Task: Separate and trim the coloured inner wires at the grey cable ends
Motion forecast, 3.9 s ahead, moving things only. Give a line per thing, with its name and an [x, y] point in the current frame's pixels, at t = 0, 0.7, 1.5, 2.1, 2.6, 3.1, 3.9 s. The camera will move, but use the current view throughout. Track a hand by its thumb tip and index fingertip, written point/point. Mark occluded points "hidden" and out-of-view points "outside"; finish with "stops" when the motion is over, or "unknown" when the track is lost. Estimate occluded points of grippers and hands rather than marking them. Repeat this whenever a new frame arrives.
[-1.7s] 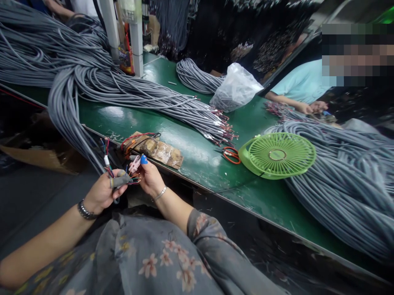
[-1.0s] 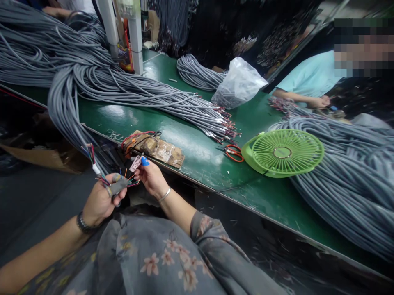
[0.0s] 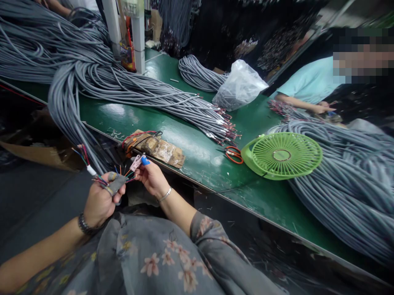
grey cable with coloured inner wires: [100, 179] [103, 179] [102, 177] [102, 180] [108, 187] [113, 183] [111, 185]
left hand: [129, 179]/[121, 186] [130, 179]/[123, 187] [128, 175]/[123, 182] [128, 178]/[121, 187] [132, 186]/[124, 195] [133, 186]/[125, 196] [137, 190]/[128, 195]
right hand: [138, 152]/[135, 163] [142, 149]/[133, 161] [141, 153]/[137, 167] [144, 150]/[134, 162] [127, 178]/[134, 181] [130, 174]/[135, 180] [119, 183]/[131, 181]

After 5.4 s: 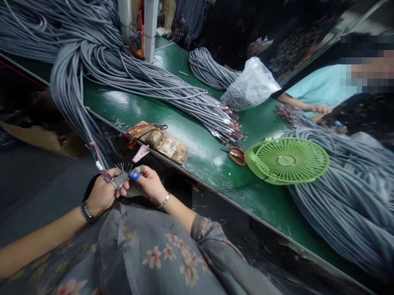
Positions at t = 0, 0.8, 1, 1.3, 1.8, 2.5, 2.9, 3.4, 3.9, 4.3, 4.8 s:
grey cable with coloured inner wires: [107, 175] [103, 174] [105, 175] [106, 178] [103, 173] [107, 175] [106, 178] [104, 178] [107, 165] [108, 167] [107, 169]
left hand: [133, 176]/[123, 182] [130, 176]/[120, 179] [131, 175]/[121, 181] [134, 179]/[123, 186] [131, 177]/[120, 181] [135, 179]/[124, 184] [134, 180]/[124, 187] [133, 180]/[122, 189] [136, 170]/[126, 174] [135, 171]/[128, 175] [134, 174]/[127, 178]
right hand: [123, 175]/[134, 176] [129, 172]/[133, 172] [124, 178]/[129, 173] [123, 175]/[134, 176] [128, 174]/[134, 173] [132, 165]/[138, 168] [133, 168]/[134, 174] [144, 155]/[148, 163] [146, 143]/[140, 156] [142, 140]/[134, 152] [151, 140]/[136, 155]

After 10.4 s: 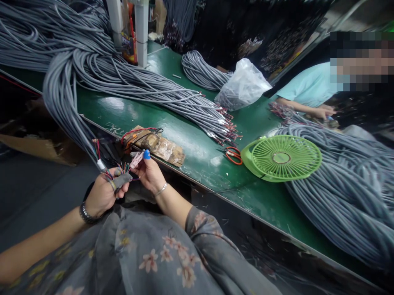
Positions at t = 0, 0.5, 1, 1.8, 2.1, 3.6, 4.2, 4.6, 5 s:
grey cable with coloured inner wires: [108, 175] [103, 182] [101, 180] [101, 178] [107, 181] [100, 178] [102, 177] [99, 178] [104, 171]
left hand: [133, 177]/[124, 183] [133, 180]/[122, 189] [131, 182]/[120, 187] [128, 179]/[117, 185] [133, 184]/[124, 189] [126, 179]/[118, 182] [129, 179]/[119, 183] [130, 179]/[121, 184] [132, 174]/[121, 179]
right hand: [141, 144]/[132, 156] [125, 186]/[134, 180] [130, 168]/[134, 175] [120, 176]/[129, 178] [120, 174]/[130, 177] [120, 174]/[127, 177] [122, 173]/[129, 175] [142, 151]/[139, 165] [140, 147]/[133, 160]

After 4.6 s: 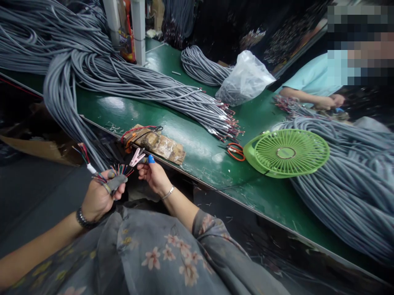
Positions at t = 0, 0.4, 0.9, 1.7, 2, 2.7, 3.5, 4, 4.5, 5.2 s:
grey cable with coloured inner wires: [100, 177] [104, 170] [105, 174] [102, 173] [102, 174] [99, 177] [103, 178] [98, 179] [106, 186] [122, 200]
left hand: [130, 178]/[121, 183] [131, 173]/[121, 178] [133, 176]/[123, 181] [129, 173]/[121, 177] [129, 175]/[121, 179] [127, 174]/[119, 179] [127, 173]/[122, 181] [125, 176]/[118, 182] [128, 177]/[131, 175] [130, 205]/[136, 178]
right hand: [142, 150]/[140, 164] [140, 146]/[133, 159] [142, 142]/[132, 157] [135, 149]/[132, 158] [139, 146]/[133, 159] [134, 149]/[133, 157] [138, 144]/[133, 153] [146, 150]/[141, 163] [145, 174]/[145, 172] [115, 214]/[124, 214]

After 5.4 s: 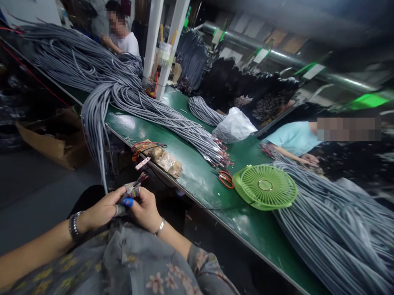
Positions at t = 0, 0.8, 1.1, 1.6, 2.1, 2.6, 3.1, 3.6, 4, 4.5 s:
grey cable with coloured inner wires: [126, 194] [128, 196] [126, 193] [122, 182] [119, 178] [122, 181] [118, 179] [121, 182] [116, 176] [115, 179]
left hand: [128, 207]/[135, 194] [127, 209]/[122, 214] [134, 204]/[123, 212] [138, 190]/[127, 194] [134, 185]/[126, 187] [132, 190]/[127, 191] [133, 184]/[126, 189] [134, 190]/[128, 191] [133, 178]/[124, 181] [130, 180]/[123, 184]
right hand: [121, 197]/[125, 202] [129, 192]/[129, 189] [125, 188]/[124, 190] [128, 180]/[135, 181] [126, 176]/[130, 178] [124, 176]/[133, 181] [127, 177]/[135, 183] [129, 176]/[137, 182] [129, 179]/[136, 187] [128, 176]/[134, 181]

